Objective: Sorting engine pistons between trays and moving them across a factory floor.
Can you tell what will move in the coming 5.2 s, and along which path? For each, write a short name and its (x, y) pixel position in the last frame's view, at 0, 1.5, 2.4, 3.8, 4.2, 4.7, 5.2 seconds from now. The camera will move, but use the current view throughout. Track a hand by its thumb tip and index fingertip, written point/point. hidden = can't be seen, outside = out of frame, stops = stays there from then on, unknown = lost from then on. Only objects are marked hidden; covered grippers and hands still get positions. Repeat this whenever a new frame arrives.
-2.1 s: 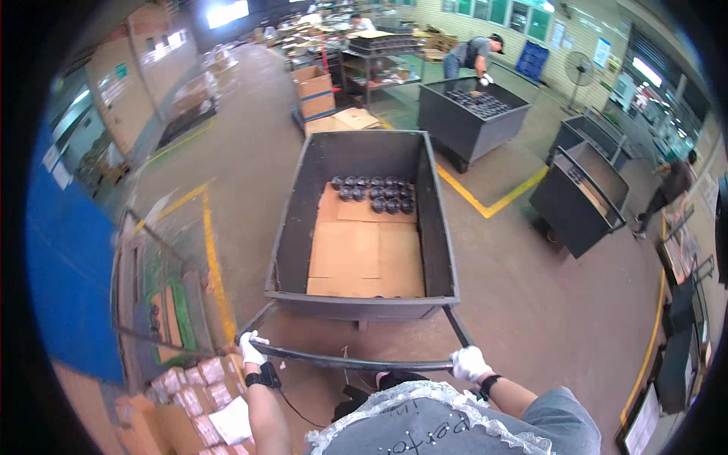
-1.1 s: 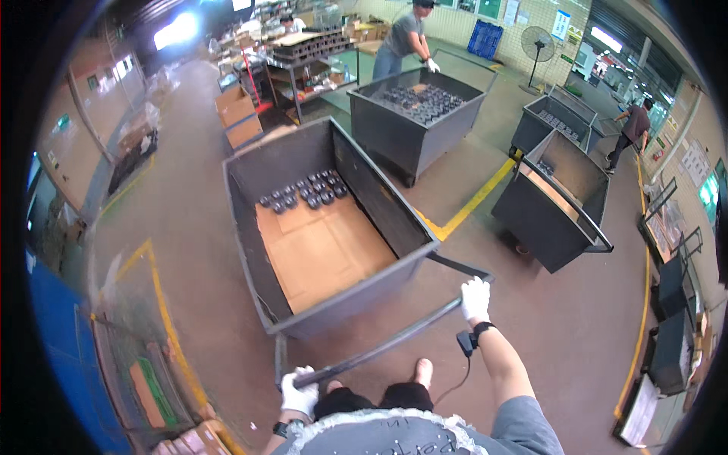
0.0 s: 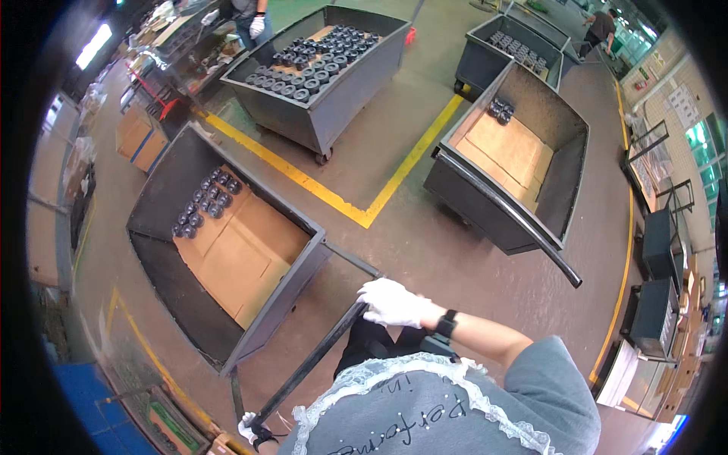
dark gray cart with cardboard lining: (227, 250) hidden hidden (206, 206) stops
left hand: (238, 420)/(242, 419) (354, 194)/(348, 200) (324, 184)/(318, 185) (284, 171)/(283, 176) (287, 182)/(287, 186) (313, 139)/(310, 144) (329, 117)/(327, 125)
right hand: (369, 315)/(364, 302) (479, 212)/(476, 215) (443, 181)/(441, 188) (391, 124)/(403, 123) (391, 107)/(402, 104) (420, 95)/(427, 97) (424, 84)/(428, 83)

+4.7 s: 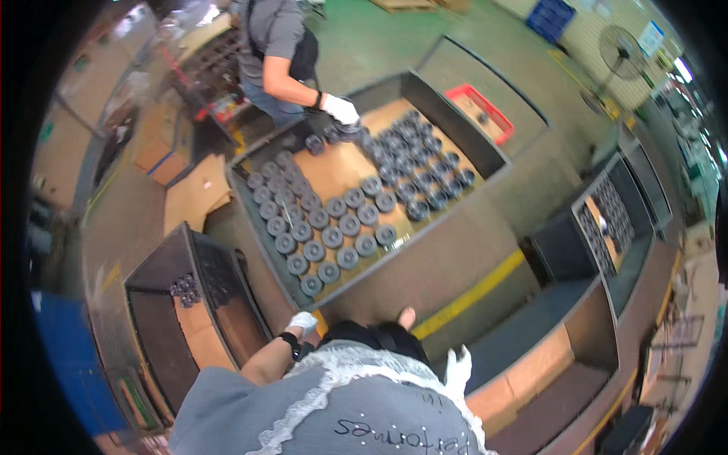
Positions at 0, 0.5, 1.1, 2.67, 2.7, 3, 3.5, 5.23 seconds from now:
gray engine piston: (371, 185) (371, 185) (371, 185) (371, 185) (371, 185) (372, 193) (445, 141) (568, 159)
left hand: (313, 329)/(310, 329) (341, 309)/(338, 311) (352, 278)/(349, 278) (387, 194)/(365, 186) (387, 193)/(365, 184) (380, 198)/(365, 188) (452, 156)/(426, 133) (558, 143)/(557, 143)
right hand: (451, 352)/(463, 347) (479, 305)/(488, 298) (477, 328)/(479, 328) (542, 270)/(542, 272) (543, 274)/(543, 278) (535, 274)/(535, 276) (489, 164)/(478, 166) (562, 178)/(542, 168)

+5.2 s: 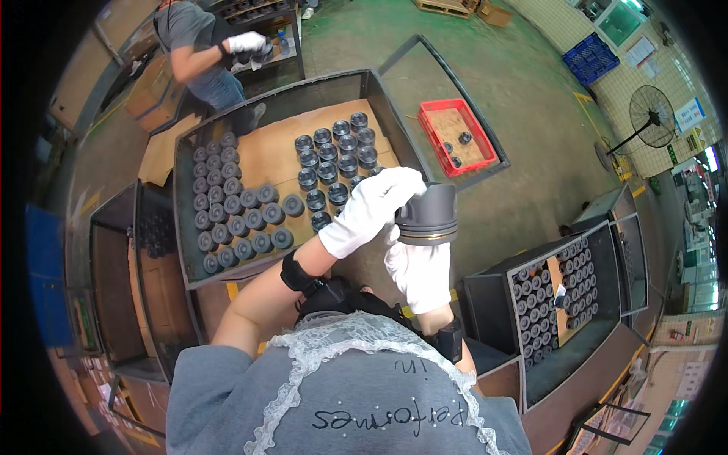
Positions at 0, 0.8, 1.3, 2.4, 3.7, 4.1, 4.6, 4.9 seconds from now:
gray engine piston: (427, 213) (411, 208) (451, 235) (239, 203) (248, 177) stops
gray engine piston: (292, 205) (292, 205) (292, 205) (292, 205) (292, 211) (289, 205) (338, 237) (360, 242)
left hand: (413, 185)/(423, 184) (405, 195)/(434, 189) (435, 257)/(432, 196) (253, 209)/(252, 214) (294, 220)/(297, 201) (286, 225)/(292, 192) (311, 234)/(320, 219) (352, 249)/(361, 228)
right hand: (397, 240)/(393, 216) (380, 229)/(464, 201) (475, 215)/(442, 188) (341, 229)/(335, 233) (332, 275)/(329, 277) (332, 235)/(325, 236) (340, 247)/(350, 218) (398, 235)/(392, 220)

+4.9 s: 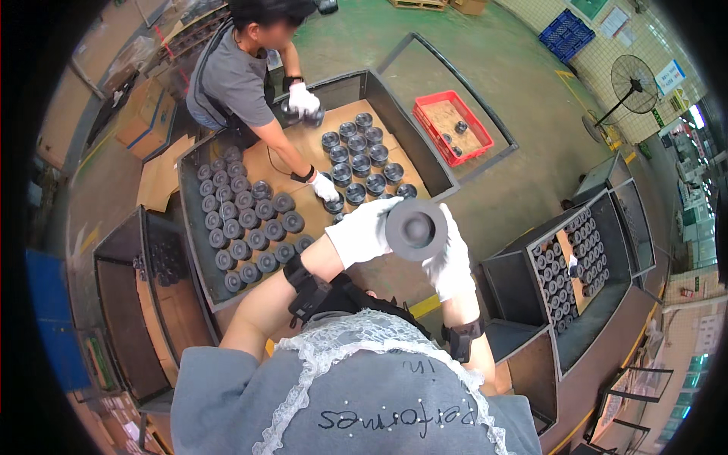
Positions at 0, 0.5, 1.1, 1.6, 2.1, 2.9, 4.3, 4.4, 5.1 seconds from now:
gray engine piston: (415, 230) (434, 206) (426, 200) (410, 207) (426, 204) (339, 219) (279, 182) stops
gray engine piston: (282, 202) (282, 202) (282, 202) (282, 202) (282, 202) (282, 202) (282, 202) (284, 202) (373, 205)
left hand: (411, 236)/(415, 216) (421, 181)/(431, 168) (398, 192)/(418, 170) (397, 193)/(423, 190) (418, 226)/(394, 172) (335, 228)/(335, 220) (295, 212)/(273, 198) (293, 212)/(273, 197) (379, 227)/(357, 175)
right hand: (445, 219)/(435, 207) (455, 220)/(415, 208) (405, 226)/(470, 194) (379, 236)/(465, 206) (461, 216)/(437, 188) (357, 196)/(339, 198) (371, 246)/(368, 250) (373, 250)/(370, 253) (375, 211)/(402, 191)

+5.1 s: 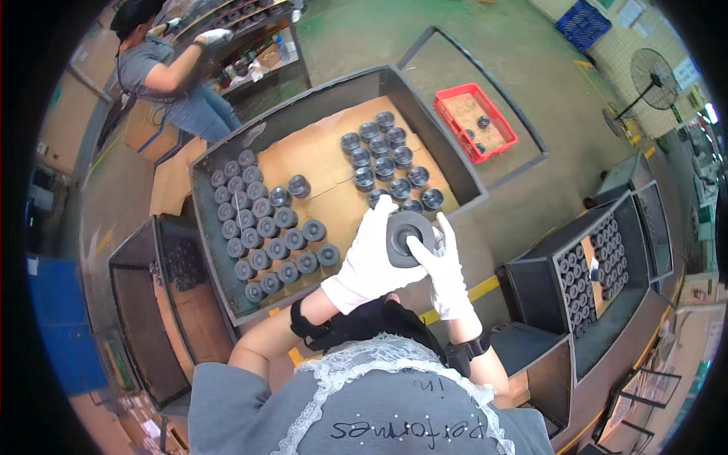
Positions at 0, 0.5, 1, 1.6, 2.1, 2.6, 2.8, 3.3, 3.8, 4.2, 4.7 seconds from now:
gray engine piston: (409, 239) (456, 265) (478, 255) (490, 250) (462, 254) (477, 296) (452, 280) (352, 255) (295, 198) (288, 169) (292, 169)
left hand: (415, 260)/(391, 203) (444, 228)/(451, 234) (456, 228)/(473, 232) (448, 252)/(464, 226) (434, 237)/(457, 231) (464, 312)/(460, 260) (446, 307)/(439, 268) (364, 260)/(361, 258) (302, 197)/(301, 201) (296, 172)/(296, 175) (367, 233)/(366, 235)
right hand: (410, 243)/(437, 214) (477, 270)/(486, 237) (422, 287)/(440, 258) (477, 271)/(526, 237) (434, 284)/(522, 256) (518, 255)/(477, 225) (487, 245)/(453, 228) (392, 242)/(382, 243) (408, 237)/(402, 240) (427, 229)/(431, 223) (437, 220)/(441, 220)

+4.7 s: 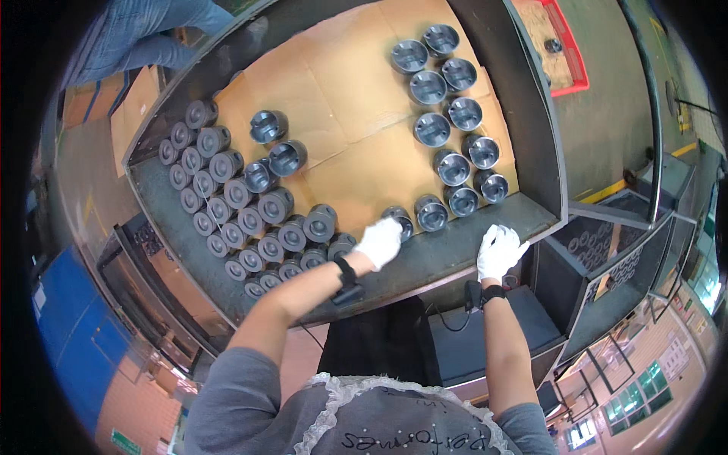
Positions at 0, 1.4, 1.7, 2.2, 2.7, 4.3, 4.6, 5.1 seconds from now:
pair of gray engine pistons: (413, 217) (395, 189) (354, 101) (373, 82) stops
pair of gray engine pistons: (457, 184) (457, 184) (457, 184) (457, 184) (454, 185) (346, 144) (371, 159) (378, 161)
left hand: (392, 228)/(390, 226) (399, 190)/(391, 189) (364, 103)/(354, 101) (418, 136)/(420, 126) (460, 192)/(460, 177) (350, 146)/(343, 146) (368, 159)/(365, 157) (378, 155)/(373, 151)
right hand: (491, 230)/(495, 228) (480, 236)/(483, 230) (481, 235)/(484, 230) (484, 236)/(485, 232) (485, 236)/(485, 232) (485, 232)/(491, 223) (451, 162)/(445, 139) (369, 84)/(367, 75)

